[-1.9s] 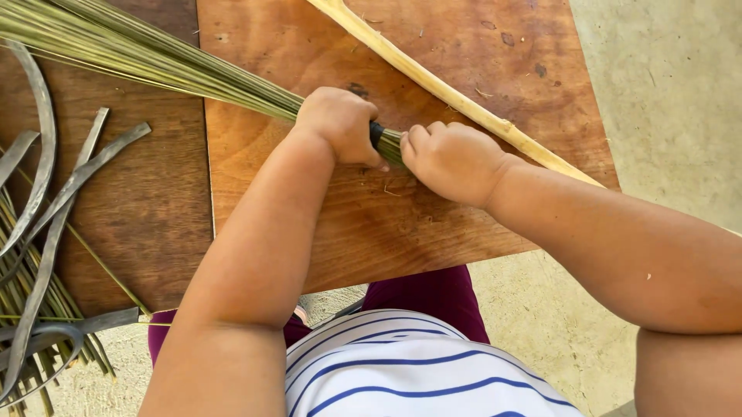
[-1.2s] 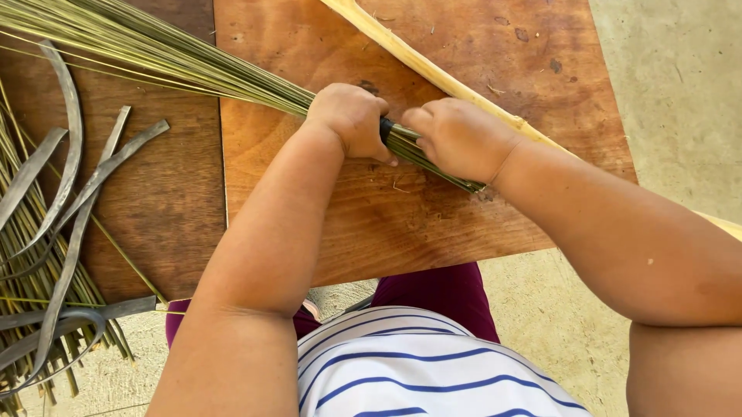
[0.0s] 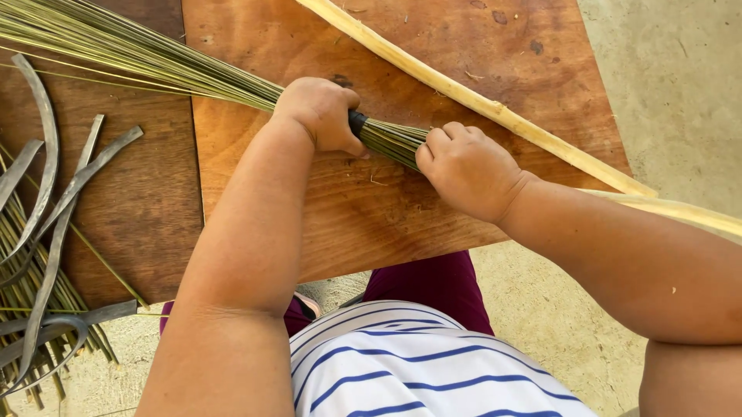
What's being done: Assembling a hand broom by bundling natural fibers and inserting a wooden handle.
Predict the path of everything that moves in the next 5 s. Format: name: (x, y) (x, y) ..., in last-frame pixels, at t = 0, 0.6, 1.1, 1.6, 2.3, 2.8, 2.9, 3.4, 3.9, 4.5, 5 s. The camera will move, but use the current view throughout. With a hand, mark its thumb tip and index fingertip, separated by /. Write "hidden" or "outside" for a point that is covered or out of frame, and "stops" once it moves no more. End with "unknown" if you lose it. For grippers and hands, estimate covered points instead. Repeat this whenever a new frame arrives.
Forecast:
green fiber bundle with black band: (257, 93) (259, 101) (271, 103) (273, 103) (291, 112) (290, 126) (291, 126) (285, 127) (282, 117) (291, 117) (280, 120)
pale wooden handle stick: (661, 207) (661, 207) (661, 207) (661, 207) (661, 207) (679, 155) (692, 162) (666, 192) (639, 221) (508, 197) (628, 228)
left hand: (363, 156)/(345, 124) (357, 158)/(343, 125) (365, 162)/(345, 130) (369, 166)/(350, 125) (390, 185)/(370, 142) (380, 182)/(378, 125) (373, 180)/(382, 131) (386, 202)/(373, 148) (408, 214)/(418, 150) (434, 200)/(414, 157) (432, 200)/(402, 148)
right hand: (437, 169)/(436, 160) (553, 113)/(524, 62) (483, 137)/(482, 74) (557, 118)/(525, 83) (494, 143)/(486, 88) (576, 104)/(522, 92) (562, 99)/(502, 97) (476, 130)/(403, 124) (478, 144)/(459, 112) (487, 218)/(508, 224) (480, 201)/(503, 199)

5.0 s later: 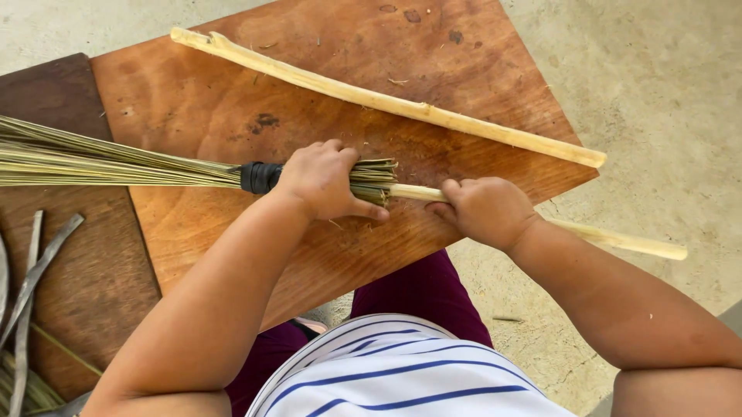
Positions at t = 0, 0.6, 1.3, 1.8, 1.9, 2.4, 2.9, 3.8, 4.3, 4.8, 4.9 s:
green fiber bundle with black band: (215, 175) (224, 170) (221, 165) (215, 169) (217, 167) (222, 153) (223, 151) (206, 150) (222, 124) (232, 139) (235, 135)
pale wooden handle stick: (551, 225) (425, 203) (549, 212) (564, 223) (563, 224) (549, 208) (540, 198) (547, 212) (567, 214) (582, 243) (579, 237)
left hand: (382, 218)/(348, 170) (386, 223)/(361, 177) (330, 199)/(336, 143) (311, 194)/(315, 167) (304, 191)/(311, 168) (316, 176)/(312, 162) (309, 171)/(311, 164) (299, 184)/(308, 164) (328, 184)/(329, 129) (371, 211)/(352, 149) (376, 211)/(353, 147)
right hand: (434, 207)/(457, 199) (433, 203)/(443, 217) (448, 199)/(462, 181) (455, 173)/(450, 157) (447, 168)/(442, 153) (488, 118)/(435, 97) (503, 138)/(435, 143) (413, 178)/(414, 151) (415, 145)/(406, 132) (426, 167)/(420, 149) (425, 185)/(417, 159)

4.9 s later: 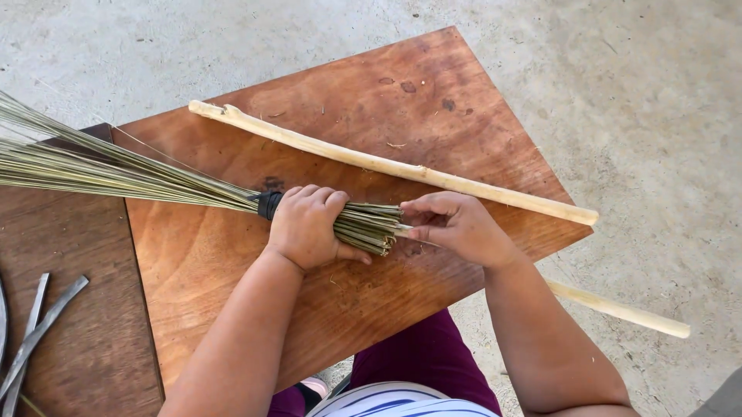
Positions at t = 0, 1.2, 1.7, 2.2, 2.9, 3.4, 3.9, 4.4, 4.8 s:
green fiber bundle with black band: (232, 197) (235, 198) (231, 189) (236, 188) (234, 187) (231, 187) (228, 185) (201, 149) (156, 139)
pale wooden handle stick: (560, 288) (549, 290) (535, 289) (539, 288) (539, 288) (545, 291) (538, 295) (583, 397) (495, 324)
left hand: (368, 262)/(343, 201) (355, 256)/(342, 194) (340, 219)/(331, 197) (344, 215)/(335, 191) (359, 236)/(327, 194) (352, 234)/(329, 181) (340, 192)/(319, 189) (292, 176)/(303, 165) (276, 167)/(268, 165)
right hand: (413, 235)/(405, 210) (369, 249)/(375, 200) (360, 231)/(370, 200) (371, 225)/(379, 191) (369, 243)/(374, 201) (365, 259)/(377, 181) (345, 239)/(367, 197) (313, 248)/(353, 206) (314, 255)/(350, 205)

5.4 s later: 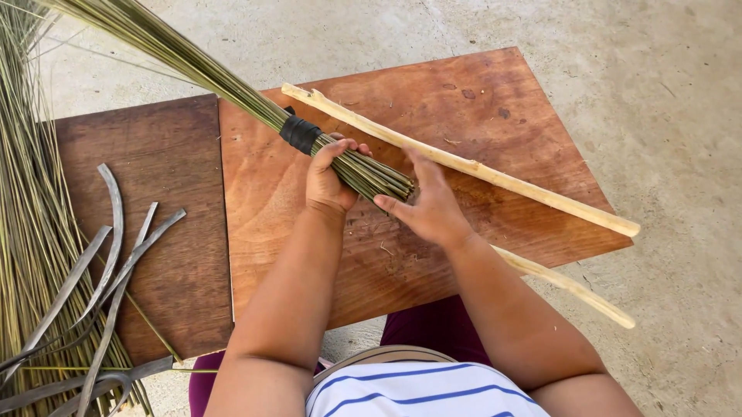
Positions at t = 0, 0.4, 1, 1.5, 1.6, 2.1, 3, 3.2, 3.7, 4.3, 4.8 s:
green fiber bundle with black band: (270, 112) (278, 118) (281, 125) (286, 122) (286, 123) (281, 124) (278, 120) (281, 119) (252, 120) (270, 108) (270, 109)
pale wooden handle stick: (527, 266) (520, 257) (528, 263) (525, 267) (525, 267) (530, 257) (513, 245) (511, 245) (498, 223) (503, 218) (504, 218)
left hand: (342, 141)/(341, 136) (352, 144)/(349, 142) (352, 143)/(350, 147) (349, 142)/(346, 148) (350, 143)/(347, 148) (348, 143)/(349, 148) (348, 141)/(342, 142) (347, 140)/(344, 142) (324, 136)/(320, 137) (346, 158)/(331, 128) (351, 153)/(333, 130)
right hand: (377, 195)/(402, 157) (388, 186)/(392, 178) (387, 180)/(396, 181) (389, 186)/(394, 184) (389, 187)/(395, 186) (393, 188)/(395, 177) (386, 187)/(389, 181) (387, 186)/(391, 181) (376, 193)/(382, 186) (379, 172)/(369, 151) (352, 183)/(380, 131)

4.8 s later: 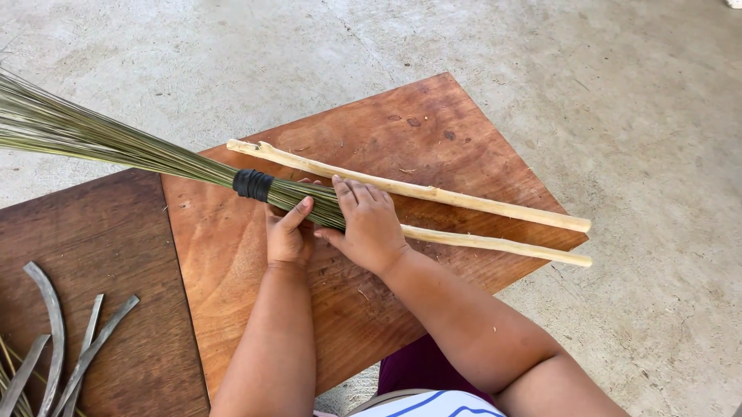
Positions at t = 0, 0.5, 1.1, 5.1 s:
green fiber bundle with black band: (215, 173) (216, 180) (226, 173) (306, 202)
pale wooden handle stick: (475, 241) (474, 246) (484, 277) (452, 267)
left hand: (310, 201)/(287, 180) (307, 196)/(291, 186) (265, 197)/(293, 178) (315, 135)/(303, 23)
right hand: (317, 234)/(336, 177) (318, 236)/(329, 194) (343, 255)/(348, 201) (347, 115)/(340, 124)

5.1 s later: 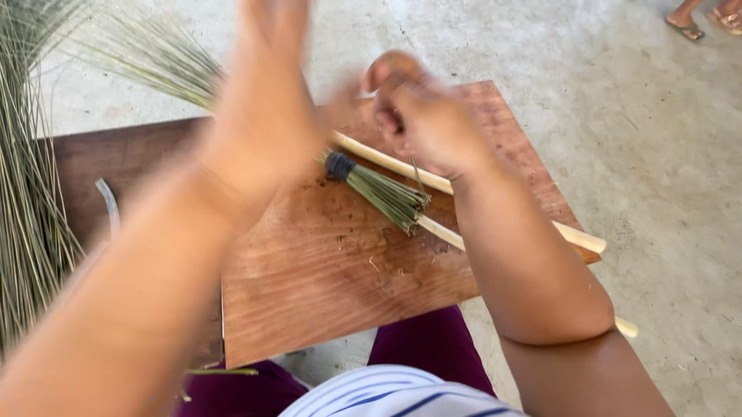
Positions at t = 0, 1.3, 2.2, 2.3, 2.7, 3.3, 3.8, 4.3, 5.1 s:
green fiber bundle with black band: (334, 162) (329, 181) (339, 188) (339, 188) (339, 186) (339, 191) (331, 194) (333, 203) (314, 169)
pale wooden handle stick: (446, 235) (530, 263) (558, 259) (559, 262) (563, 264) (566, 267) (567, 262) (575, 273) (581, 279)
left hand: (349, 101)/(354, 14) (229, 137)/(212, 132) (271, 160)/(258, 153) (281, 164)/(270, 158) (298, 162)/(290, 160) (315, 177)/(309, 174) (291, 175)/(289, 171) (299, 185)/(299, 181) (386, 222)/(382, 186)
right hand: (378, 95)/(371, 103) (420, 244)/(424, 225) (417, 232)/(418, 203) (418, 232)/(419, 203) (417, 231)/(418, 203) (414, 232)/(415, 205) (411, 233)/(412, 206) (413, 238)/(413, 214) (487, 265)/(499, 248)

